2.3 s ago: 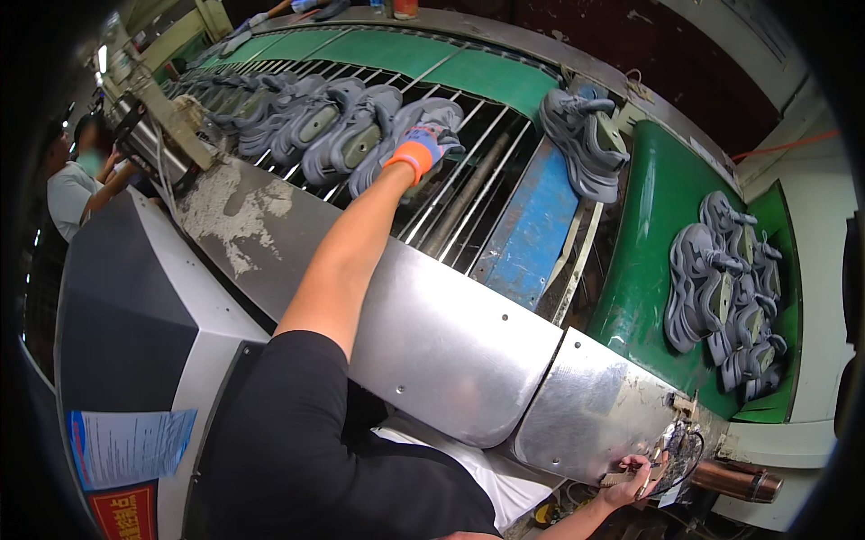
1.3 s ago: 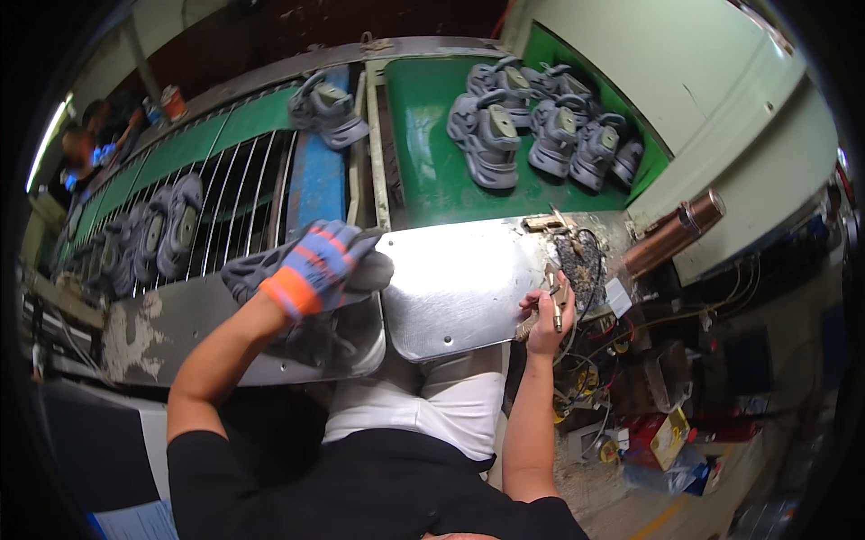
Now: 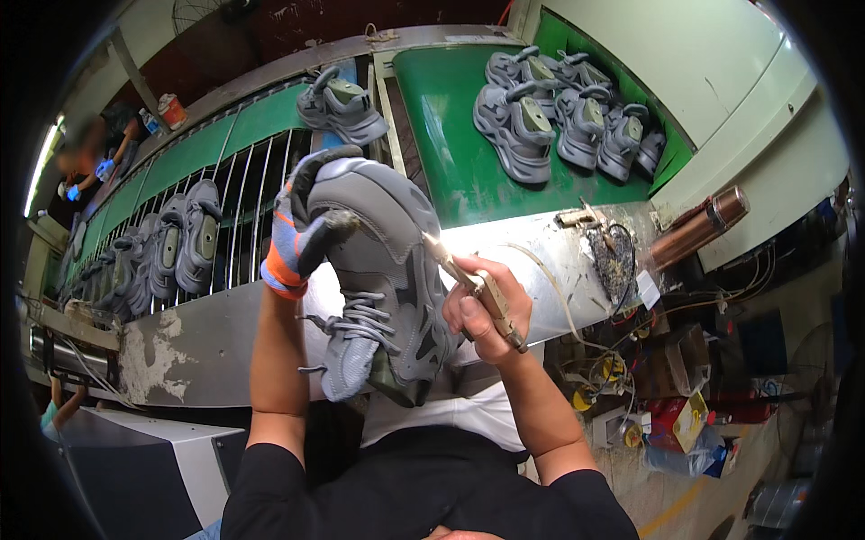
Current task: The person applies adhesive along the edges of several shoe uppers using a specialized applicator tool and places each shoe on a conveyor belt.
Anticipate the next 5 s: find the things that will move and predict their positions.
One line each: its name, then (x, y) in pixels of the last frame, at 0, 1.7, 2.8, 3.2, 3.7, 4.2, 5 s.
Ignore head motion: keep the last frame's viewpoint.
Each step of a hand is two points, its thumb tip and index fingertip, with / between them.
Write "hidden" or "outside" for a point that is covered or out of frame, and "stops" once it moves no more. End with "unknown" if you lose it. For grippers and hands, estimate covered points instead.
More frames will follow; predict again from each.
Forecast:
gray sneaker on a green last: (376, 277) (318, 331) (343, 326) (355, 321) (374, 320) (370, 315) (342, 268)
metal adhesive applicator gun with hose: (480, 290) (424, 341) (424, 369) (459, 394) (499, 372) (472, 365) (577, 291)
left hand: (350, 219)/(345, 151) (249, 386)/(273, 378) (322, 396)/(359, 407) (355, 386)/(399, 403) (412, 347)/(462, 367) (420, 314)/(467, 327) (268, 281)/(280, 269)
right hand: (463, 303)/(457, 255) (410, 341)/(409, 313) (409, 371)/(407, 340) (445, 400)/(438, 369) (476, 376)/(473, 354) (457, 372)/(462, 338) (571, 288)/(572, 268)

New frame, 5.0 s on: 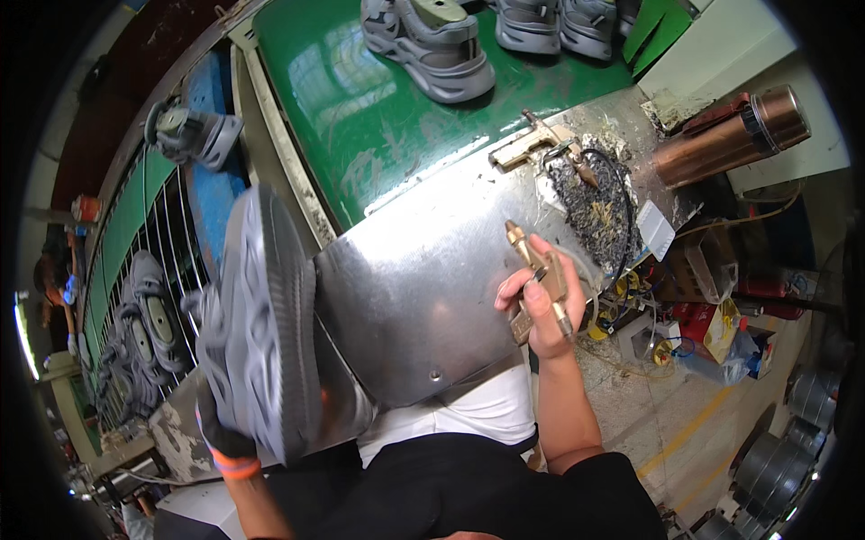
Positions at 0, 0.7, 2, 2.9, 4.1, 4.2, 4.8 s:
gray sneaker on a green last: (259, 324) (316, 32) stops
gray sneaker on a green last: (155, 313) hidden (241, 392) (252, 499) (274, 347) stops
metal adhesive applicator gun with hose: (541, 279) (573, 277) (544, 261) (409, 508) (389, 423) (390, 425) (407, 423)
left hand: (200, 388)/(207, 361) (182, 185)/(162, 144) (317, 387)/(320, 340) (228, 485)/(133, 405) (174, 335)/(168, 280) (173, 335)/(167, 281) (152, 338)/(147, 280)
right hand: (529, 283)/(530, 237) (564, 281)/(578, 233) (535, 262)/(539, 218) (394, 531)/(366, 453) (375, 431)/(360, 404) (377, 433)/(362, 407) (397, 434)/(381, 404)

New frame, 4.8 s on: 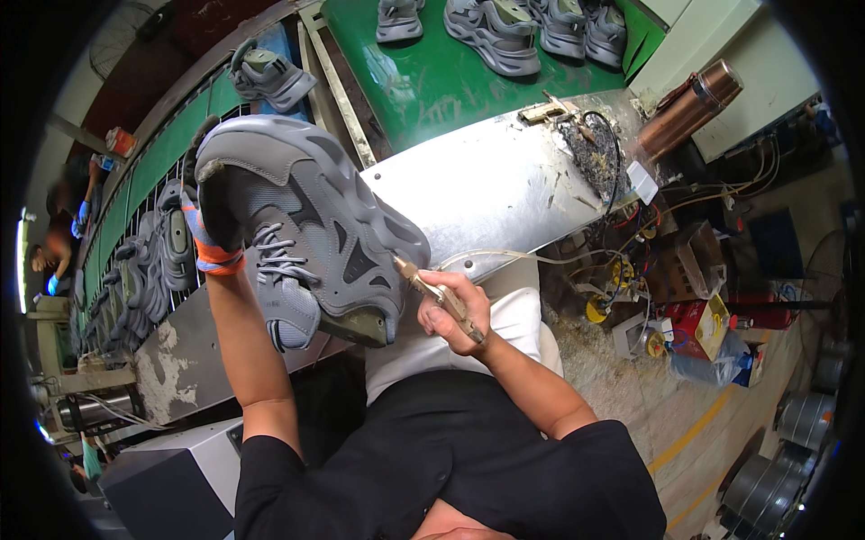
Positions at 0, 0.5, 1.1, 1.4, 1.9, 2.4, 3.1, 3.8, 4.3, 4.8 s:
gray sneaker on a green last: (318, 232) (299, 250) (302, 249) (306, 248) (304, 258) (303, 293) (311, 280) (326, 283) (323, 275) (317, 283)
metal adhesive applicator gun with hose: (442, 297) (438, 271) (435, 257) (434, 257) (450, 286) (392, 289) (396, 306) (478, 305) (455, 313) (564, 194)
left hand: (219, 172)/(221, 142) (206, 230)/(187, 210) (188, 214)/(196, 191) (200, 218)/(197, 191) (201, 248)/(205, 226) (256, 374)/(279, 363) (305, 359)/(346, 351) (368, 316)/(430, 324) (383, 262)/(444, 273) (234, 332)/(204, 299)
right hand: (429, 310)/(421, 273) (423, 279)/(418, 237) (418, 268)/(388, 232) (420, 270)/(395, 234) (436, 295)/(421, 264) (379, 296)/(373, 259) (382, 312)/(368, 284) (456, 317)/(441, 297) (443, 321)/(439, 282) (556, 184)/(556, 161)

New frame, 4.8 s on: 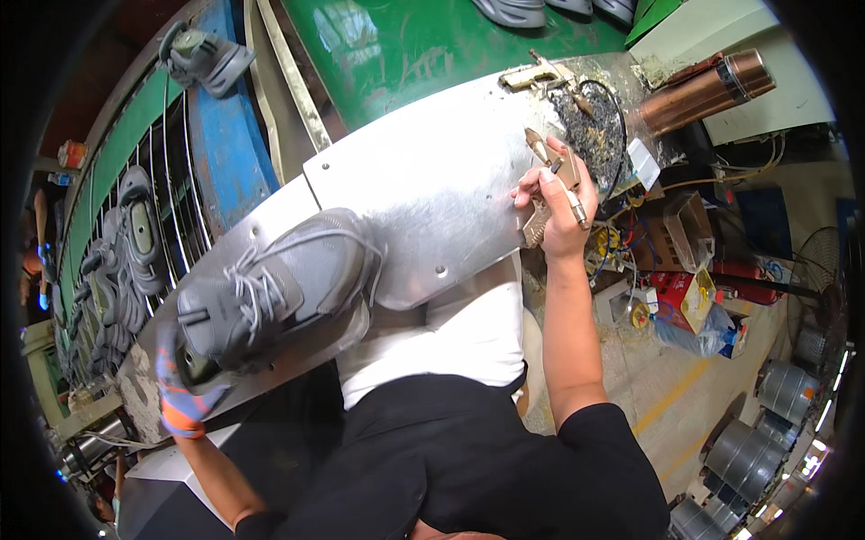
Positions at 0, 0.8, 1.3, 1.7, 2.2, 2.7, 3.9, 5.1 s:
gray sneaker on a green last: (277, 290) (436, 14) (458, 10) stops
gray sneaker on a green last: (141, 229) (141, 229) (152, 200) (98, 277) (147, 373) (136, 403) stops
gray sneaker on a green last: hidden (123, 264) (123, 264) (123, 264) (123, 264) (117, 275) (310, 365) (233, 283)
metal adhesive applicator gun with hose: (557, 182) (562, 181) (572, 179) (568, 177) (575, 183) (562, 175) (567, 167) (332, 235)
left hand: (199, 356)/(164, 328) (428, 23)/outside (163, 177)/(153, 183) (69, 338)/(78, 319) (121, 352)/(118, 367) (112, 251)/(96, 247) (283, 291)/(260, 241) (166, 242)/(128, 128)
right hand: (548, 173)/(547, 141) (550, 175)/(556, 145) (563, 172)/(571, 143) (554, 167)/(560, 139) (567, 173)/(576, 138) (556, 167)/(564, 137) (555, 157)/(573, 132) (306, 281)/(263, 187)

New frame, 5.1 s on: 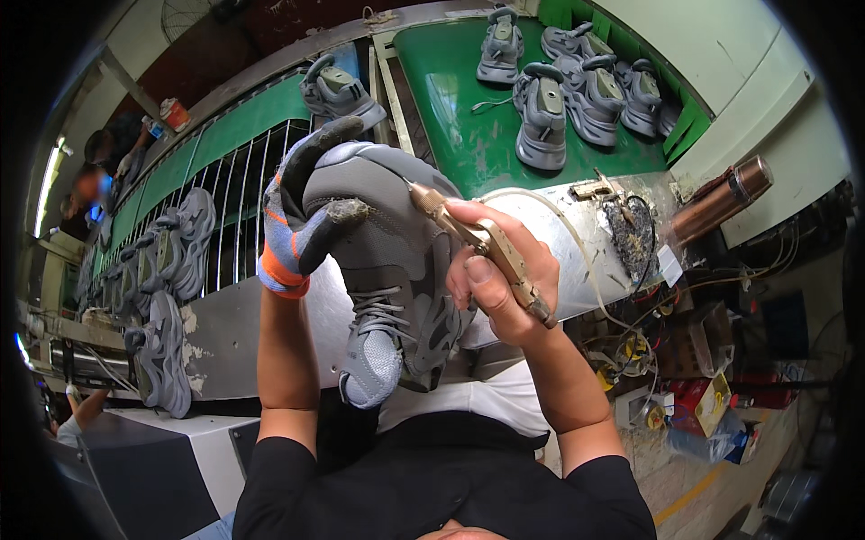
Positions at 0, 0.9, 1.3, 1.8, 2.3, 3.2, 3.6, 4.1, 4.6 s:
gray sneaker on a green last: (392, 263) (378, 265) (371, 268) (363, 273) (364, 272) (349, 280) (325, 297) (343, 317) (353, 309)
metal adhesive applicator gun with hose: (487, 247) (481, 326) (483, 342) (491, 339) (482, 337) (480, 350) (444, 336) (428, 332) (428, 329)
left hand: (361, 213)/(345, 124) (310, 189)/(306, 146) (309, 193)/(301, 152) (299, 202)/(289, 161) (298, 206)/(287, 167) (272, 237)/(270, 208) (244, 317)/(253, 301) (300, 392)/(329, 395) (323, 383)/(360, 390)
right hand: (462, 269)/(451, 209) (464, 333)/(461, 298) (467, 351)/(464, 317) (473, 345)/(481, 307) (470, 335)/(462, 295) (466, 360)/(460, 321) (426, 341)/(428, 301) (413, 336)/(415, 296) (409, 330)/(411, 293)

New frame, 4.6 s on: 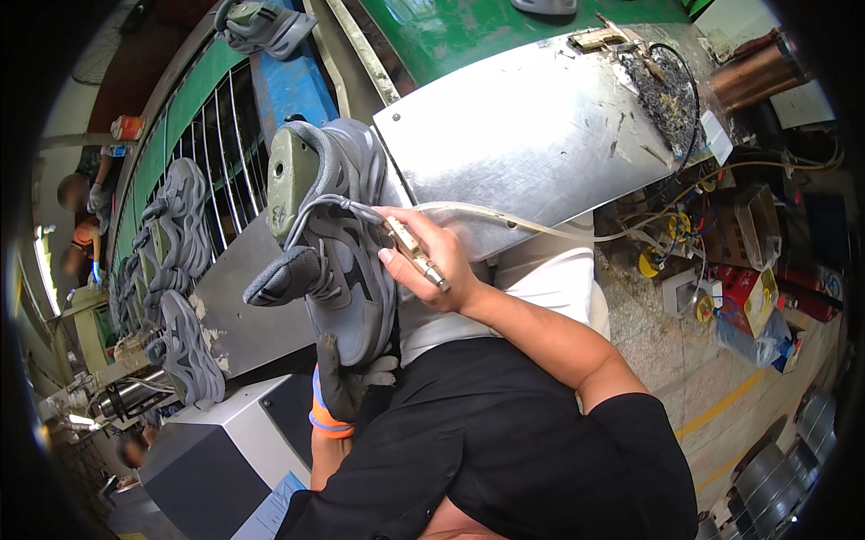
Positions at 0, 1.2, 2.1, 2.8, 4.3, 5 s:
gray sneaker on a green last: (335, 240) (349, 239) (349, 219) outside outside outside
gray sneaker on a green last: (161, 246) (161, 246) (161, 246) hidden (322, 273) (121, 525)
metal adhesive applicator gun with hose: (412, 250) (531, 260) (620, 166) (630, 158) (650, 156) (646, 188)
left hand: (318, 336)/(366, 327) (407, 265)/(488, 271) (315, 338)/(293, 241) outside (460, 301)/(491, 246) (253, 292)/(135, 188)
right hand: (388, 257)/(383, 210) (508, 281)/(482, 246) (601, 161)/(594, 129) (619, 158)/(626, 122) (635, 146)/(640, 107) (635, 175)/(632, 134)

